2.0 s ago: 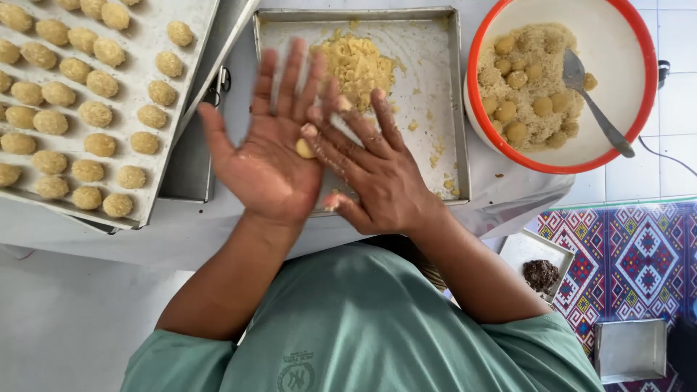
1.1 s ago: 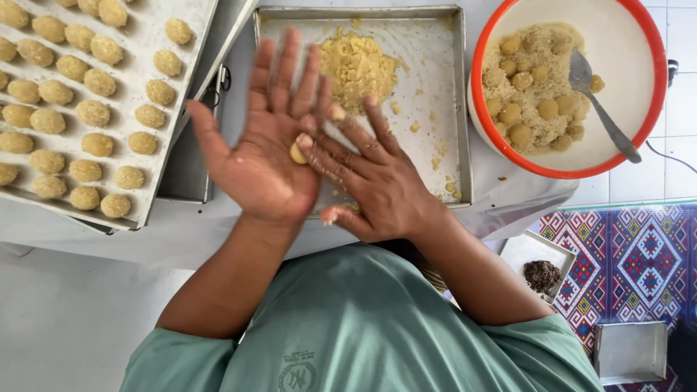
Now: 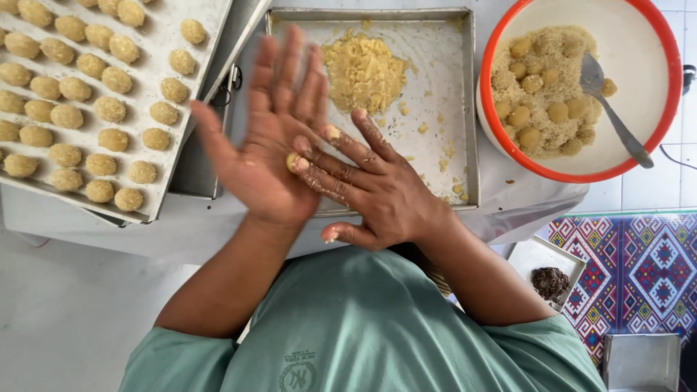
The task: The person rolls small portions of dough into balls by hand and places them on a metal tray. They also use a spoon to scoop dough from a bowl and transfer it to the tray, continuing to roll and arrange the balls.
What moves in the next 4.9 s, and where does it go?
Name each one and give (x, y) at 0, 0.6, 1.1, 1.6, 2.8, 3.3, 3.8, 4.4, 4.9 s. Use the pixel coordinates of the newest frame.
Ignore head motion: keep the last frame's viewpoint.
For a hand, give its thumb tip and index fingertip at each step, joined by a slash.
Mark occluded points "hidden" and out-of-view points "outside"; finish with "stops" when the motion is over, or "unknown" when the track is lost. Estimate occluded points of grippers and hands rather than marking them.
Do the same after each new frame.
small smooth dough ball: (293, 162) (300, 160) (308, 158) (326, 144) (325, 153) (339, 162) (348, 156) (347, 153) (376, 151)
left hand: (192, 109)/(266, 39) (239, 121)/(319, 66) (208, 101)/(290, 24) (238, 98)/(329, 44) (252, 99)/(332, 62) (263, 95)/(353, 71) (225, 96)/(313, 61) (212, 112)/(291, 90) (214, 111)/(291, 94)
right hand: (324, 237)/(298, 165) (331, 234)/(307, 159) (337, 238)/(313, 159) (342, 201)/(331, 129) (334, 183)/(325, 133) (334, 174)/(334, 147) (351, 151)/(355, 139) (338, 155)/(343, 138) (365, 162)/(369, 143)

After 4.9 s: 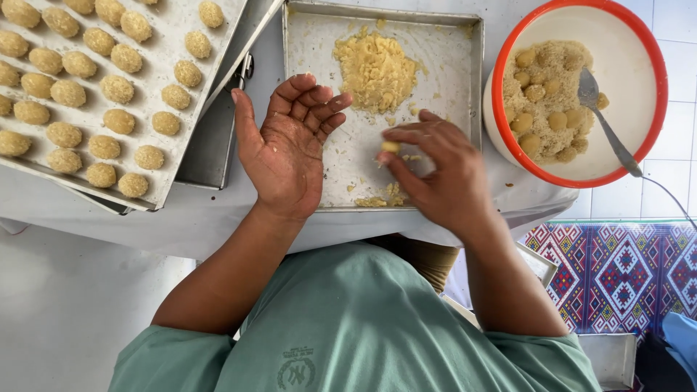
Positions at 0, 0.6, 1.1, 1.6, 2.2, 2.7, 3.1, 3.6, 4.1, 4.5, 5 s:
small smooth dough ball: (390, 147) (556, 68) stops
small lump of dough scraps: hidden hidden hidden hidden hidden hidden (393, 89) (392, 98) (380, 119) (370, 139) (367, 154)
left hand: (235, 96)/(313, 84) (242, 97)/(319, 89) (257, 104)/(328, 102) (285, 116)/(355, 118) (279, 126)/(350, 132) (275, 127)/(348, 131) (278, 126)/(351, 132) (281, 123)/(354, 132) (275, 125)/(351, 130) stops
right hand: (380, 157)/(385, 138) (594, 62)/(609, 34) (375, 122)/(415, 49) (335, 87)/(357, 14) (353, 94)/(372, 20) (378, 94)/(396, 49) (384, 96)/(398, 73) (395, 99)/(403, 100) (389, 114)/(395, 117) (377, 134)/(381, 139) (372, 150)/(375, 149)

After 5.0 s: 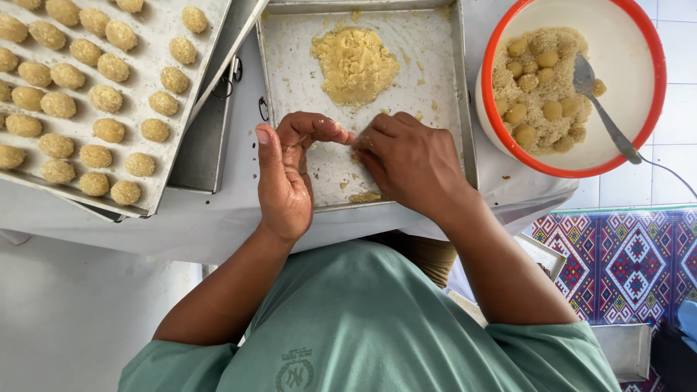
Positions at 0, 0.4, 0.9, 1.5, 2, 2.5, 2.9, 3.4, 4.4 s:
small lump of dough scraps: (357, 154) (386, 178) (381, 184) (319, 196) (341, 195) (361, 193) (361, 174) (362, 148) (384, 131)
left hand: (254, 131)/(334, 133) (252, 131)/(331, 132) (252, 130)/(333, 133) (242, 133)/(324, 131) (239, 128)/(322, 130) (244, 128)/(327, 130) (248, 130)/(331, 134) (276, 130)/(335, 136) (387, 157)/(387, 143)
right hand: (362, 150)/(365, 148) (396, 173)/(395, 168) (385, 185)/(382, 179) (327, 197)/(322, 193) (358, 194)/(356, 201) (378, 195)/(372, 201) (387, 166)/(380, 173) (374, 147)/(360, 150) (388, 134)/(385, 121)

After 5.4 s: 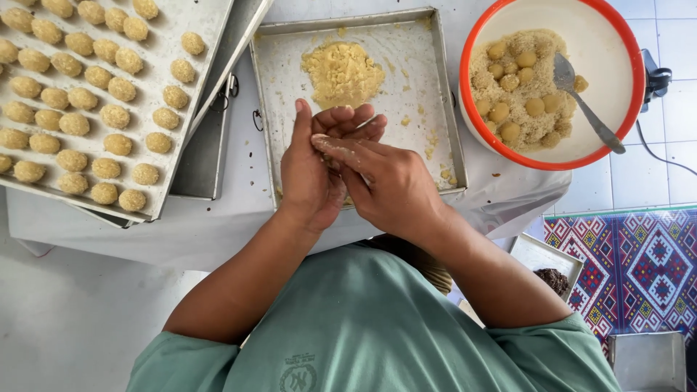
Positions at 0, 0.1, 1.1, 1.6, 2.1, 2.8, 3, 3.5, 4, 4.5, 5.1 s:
metal spoon: (586, 107) (586, 107) (586, 107) (586, 107) (586, 107) (586, 107) (586, 107) (582, 106) (616, 55) (598, 66) (566, 84)
left hand: (295, 106)/(349, 116) (298, 106)/(347, 122) (335, 109)/(339, 170) (386, 157)/(362, 124) (374, 140)/(369, 118) (340, 122)/(335, 96) (347, 124)/(342, 102) (442, 163)/(442, 133) (451, 183)/(464, 137) (448, 180)/(459, 135) (448, 182)/(457, 134)
right hand: (344, 158)/(319, 141) (339, 154)/(322, 144) (360, 168)/(350, 171) (413, 156)/(413, 166) (430, 178)/(421, 159) (390, 148)/(380, 132) (461, 126)/(452, 132) (581, 112)/(593, 102) (649, 77)/(649, 67) (634, 79)/(616, 80) (566, 88)/(550, 85)

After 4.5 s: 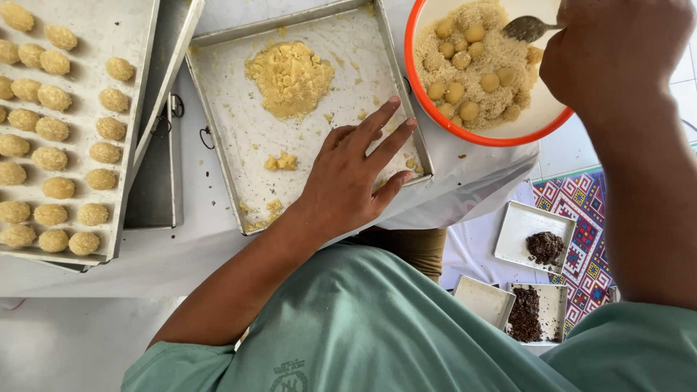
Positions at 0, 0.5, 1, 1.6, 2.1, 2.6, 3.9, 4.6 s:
metal spoon: (551, 27) (517, 52) (580, 19) (484, 21) (522, 40) (555, 25) (494, 65) (463, 73)
left hand: (411, 170)/(413, 123) (411, 172)/(411, 122) (410, 172)/(411, 123) (407, 171)/(405, 125) (408, 172)/(407, 127) (406, 172)/(401, 130) (408, 174)/(402, 136) (406, 175)/(401, 137)
right hand: (589, 36)/(571, 39) (517, 57)/(502, 55) (608, 33)/(602, 38) (505, 17)/(485, 17) (592, 42)/(556, 31) (604, 27)/(586, 35) (510, 70)/(509, 70) (488, 76)/(487, 78)

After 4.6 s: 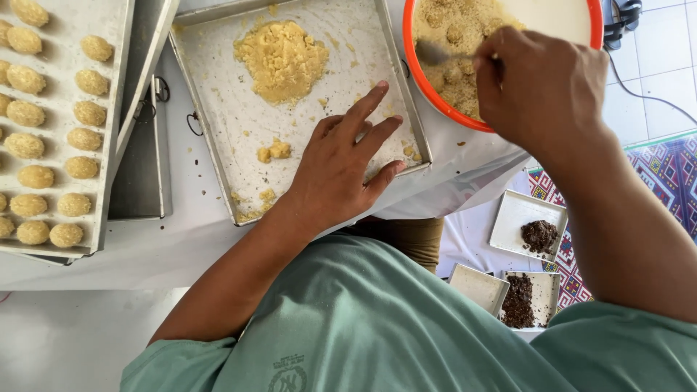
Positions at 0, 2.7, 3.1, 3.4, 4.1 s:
metal spoon: (463, 56) (564, 36) (520, 76) (480, 61) (599, 20)
right hand: (488, 59)/(487, 62) (601, 35)/(568, 33) (514, 84)/(514, 66) (497, 63)/(496, 65) (626, 17)/(627, 38)

